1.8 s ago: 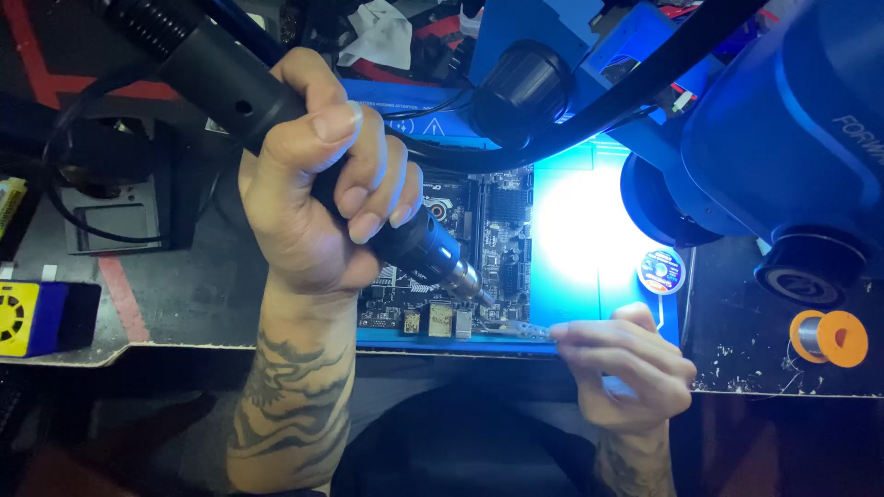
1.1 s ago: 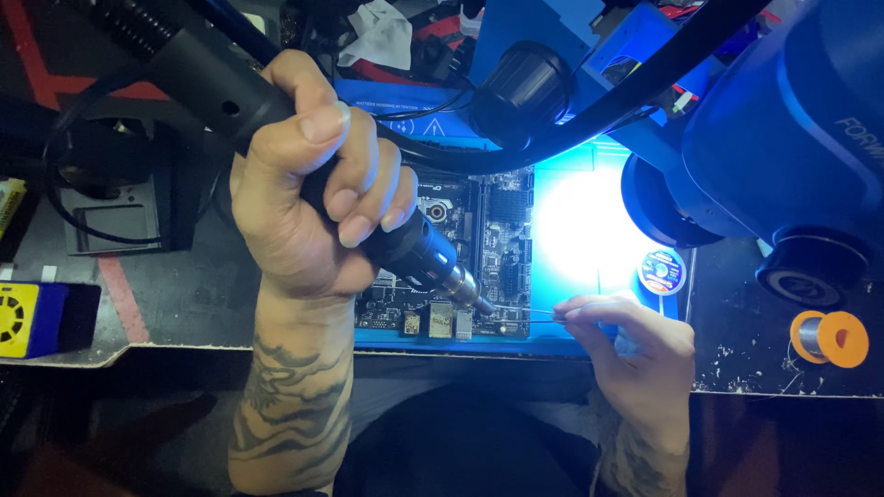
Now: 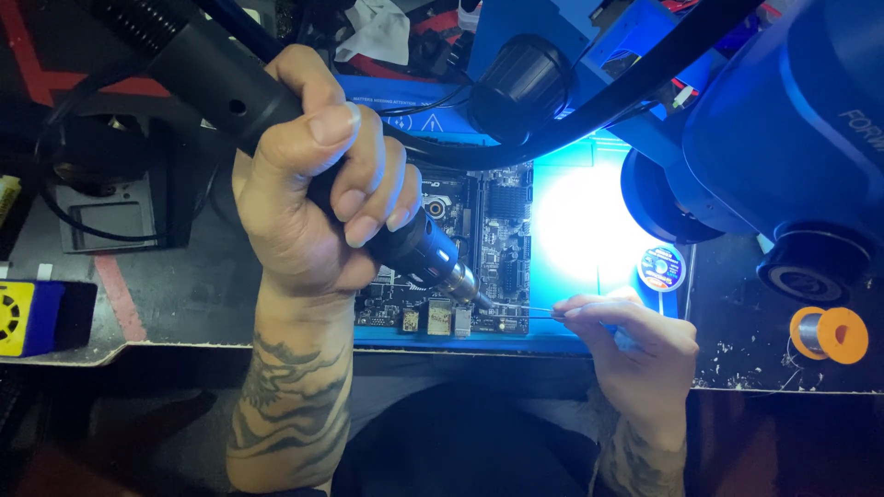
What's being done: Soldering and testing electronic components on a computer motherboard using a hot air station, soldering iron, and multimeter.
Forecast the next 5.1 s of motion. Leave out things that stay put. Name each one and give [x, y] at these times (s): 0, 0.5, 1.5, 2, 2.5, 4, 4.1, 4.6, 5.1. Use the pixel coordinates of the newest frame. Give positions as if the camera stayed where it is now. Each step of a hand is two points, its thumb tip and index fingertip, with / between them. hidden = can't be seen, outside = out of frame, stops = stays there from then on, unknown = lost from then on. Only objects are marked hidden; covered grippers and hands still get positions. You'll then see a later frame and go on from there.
black hot air gun: [304, 159] [302, 158] [317, 164] [323, 178] [314, 176] [292, 164] stops
left hand: [333, 114]/[322, 156] [328, 112]/[322, 151] [349, 123]/[341, 153] [362, 145]/[349, 168] [349, 141]/[334, 168] [322, 131]/[311, 159] stops

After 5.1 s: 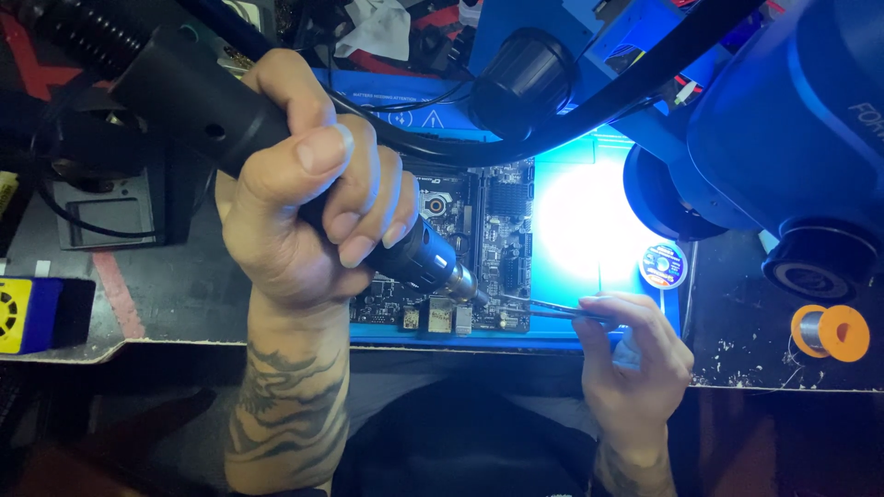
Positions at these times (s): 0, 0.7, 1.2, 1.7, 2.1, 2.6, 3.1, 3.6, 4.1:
metal tweezers: [561, 311] [552, 321] [551, 331] [550, 334] [552, 336] [555, 336] [561, 330] [594, 310] [621, 304]
small black chip: hidden hidden hidden hidden hidden hidden hidden [528, 280] [542, 259]
left hand: [324, 133]/[311, 167] [323, 130]/[318, 163] [325, 125]/[319, 158] [321, 129]/[315, 162] [320, 128]/[318, 158] [327, 133]/[321, 166] [320, 128]/[318, 158] [293, 114]/[302, 155] [283, 101]/[296, 152]
right hand: [577, 311]/[591, 299] [559, 324]/[577, 321] [563, 333]/[576, 334] [561, 338]/[578, 342] [563, 340]/[574, 343] [565, 339]/[578, 348] [569, 334]/[587, 344] [612, 326]/[633, 331] [640, 319]/[660, 330]

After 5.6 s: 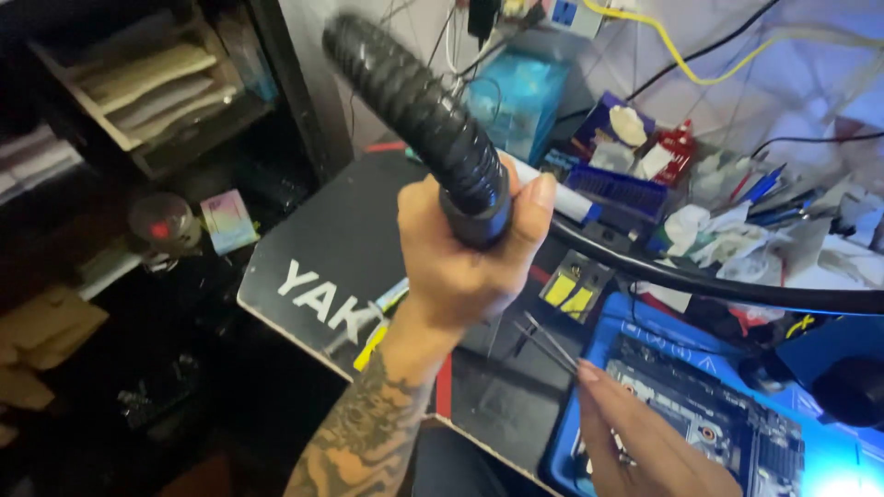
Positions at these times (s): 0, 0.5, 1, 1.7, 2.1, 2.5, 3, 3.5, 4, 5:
black hot air gun: [477, 221] [485, 239] [468, 228] [624, 314] stops
metal tweezers: [564, 356] [592, 338] [596, 326] [494, 366] [531, 411] [656, 494] outside outside outside outside
yellow and blue mini fan: [370, 348] [370, 348] [370, 348] [370, 348] [437, 384] [526, 467] [646, 484] outside outside [741, 489]
left hand: [548, 185]/[525, 212] [538, 228]/[516, 237] [500, 241]/[479, 209] [423, 335]/[401, 301] [450, 407]/[441, 368] [531, 491]/[538, 476] outside/[661, 486] outside/[713, 477] outside/[730, 478] outside/[752, 475]
right hand: [584, 397]/[592, 375] [606, 378]/[615, 350] [614, 361]/[628, 340] [515, 395]/[521, 378] [555, 438]/[565, 426] outside outside outside outside outside/[736, 495]

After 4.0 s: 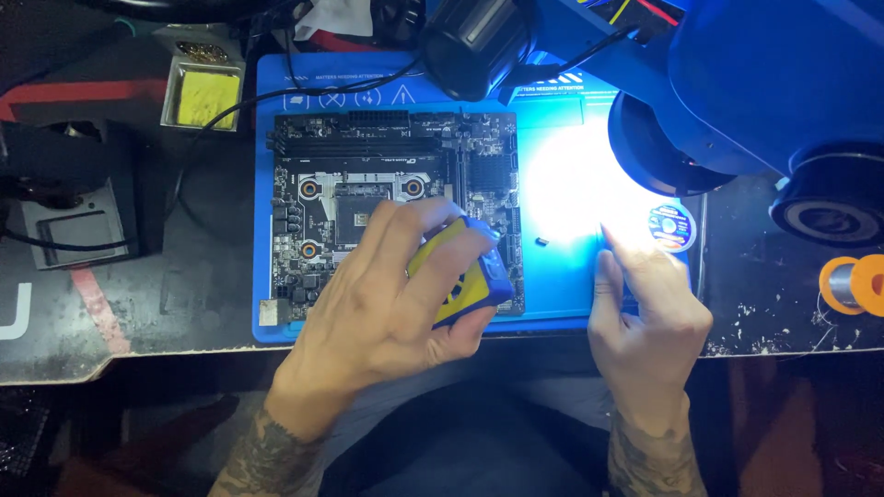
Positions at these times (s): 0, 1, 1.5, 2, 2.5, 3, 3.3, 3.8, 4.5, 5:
yellow and blue mini fan: [467, 275] [473, 264] [469, 274] [484, 257] [477, 258] [494, 248] [514, 260] [491, 280] [485, 280] [481, 282]
left hand: [493, 314]/[480, 235] [504, 326]/[485, 231] [497, 332]/[494, 225] [509, 313]/[508, 224] [463, 259]/[451, 218] [429, 266]/[411, 238] [411, 281]/[391, 262] [428, 307]/[406, 292] [455, 345]/[436, 327] [462, 347]/[440, 321]
right hand: [606, 258]/[610, 223] [508, 300]/[513, 233] [502, 328]/[513, 211] [518, 308]/[532, 193] [506, 310]/[520, 206] [501, 294]/[536, 205] [516, 305]/[564, 232] [466, 335]/[543, 262] [469, 338]/[539, 269] [574, 317]/[600, 306]

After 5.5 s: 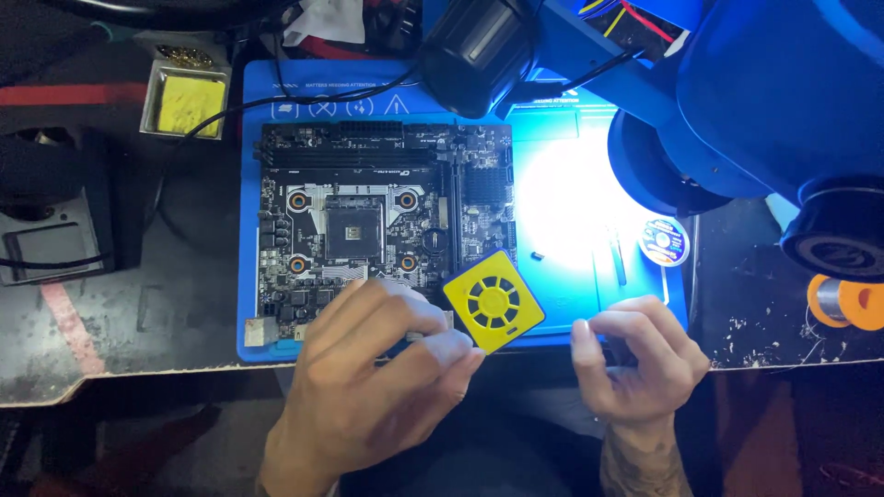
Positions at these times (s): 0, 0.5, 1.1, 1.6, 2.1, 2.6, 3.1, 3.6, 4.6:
yellow and blue mini fan: [493, 302] [493, 302] [496, 306] [476, 278] [482, 274] [483, 271] [482, 268] [490, 271] [490, 271]
left hand: [475, 358]/[455, 346] [442, 349]/[420, 347] [513, 359]/[513, 262] [472, 333]/[485, 213] [485, 330]/[495, 222] [506, 333]/[486, 239] [514, 338]/[476, 255] [499, 358]/[469, 353] [449, 316]/[426, 323]

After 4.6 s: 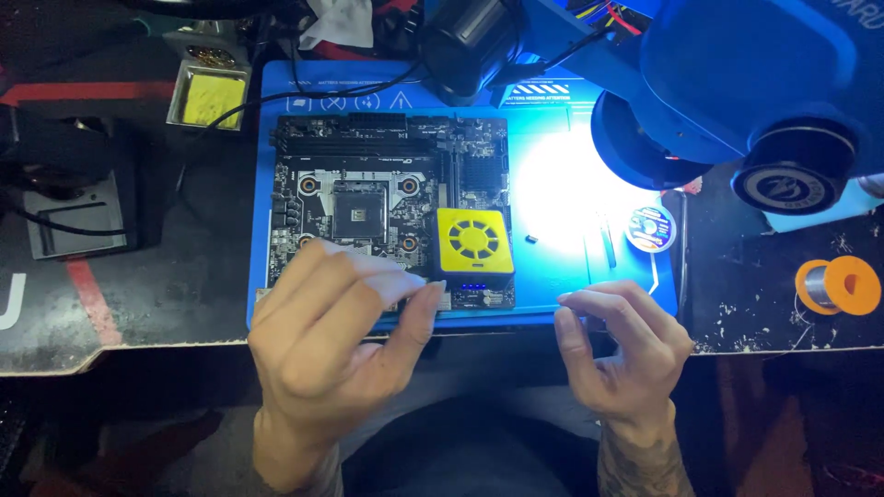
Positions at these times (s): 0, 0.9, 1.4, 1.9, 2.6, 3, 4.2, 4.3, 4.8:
yellow and blue mini fan: [474, 243] [497, 259] [497, 289] [518, 284] [537, 276] [538, 276] [576, 282] stops
small cleaning brush: [685, 242] [685, 242] [685, 242] [685, 242] [685, 242] [685, 242] [685, 242] [685, 242] [665, 228]
left hand: [436, 284]/[415, 288] [438, 287]/[405, 251] [437, 292]/[408, 263] [447, 297]/[420, 272] [452, 302]/[424, 277] [454, 303]/[425, 277] [666, 407]/[680, 391] [738, 432]/[767, 409] [794, 338]/[798, 314]
right hand: [564, 302]/[570, 297] [495, 312]/[507, 204] [516, 325]/[507, 250] [521, 333]/[522, 244] [523, 323]/[550, 255] [508, 331]/[526, 247] [752, 309]/[779, 298] [751, 308]/[813, 276] [762, 329]/[779, 274]

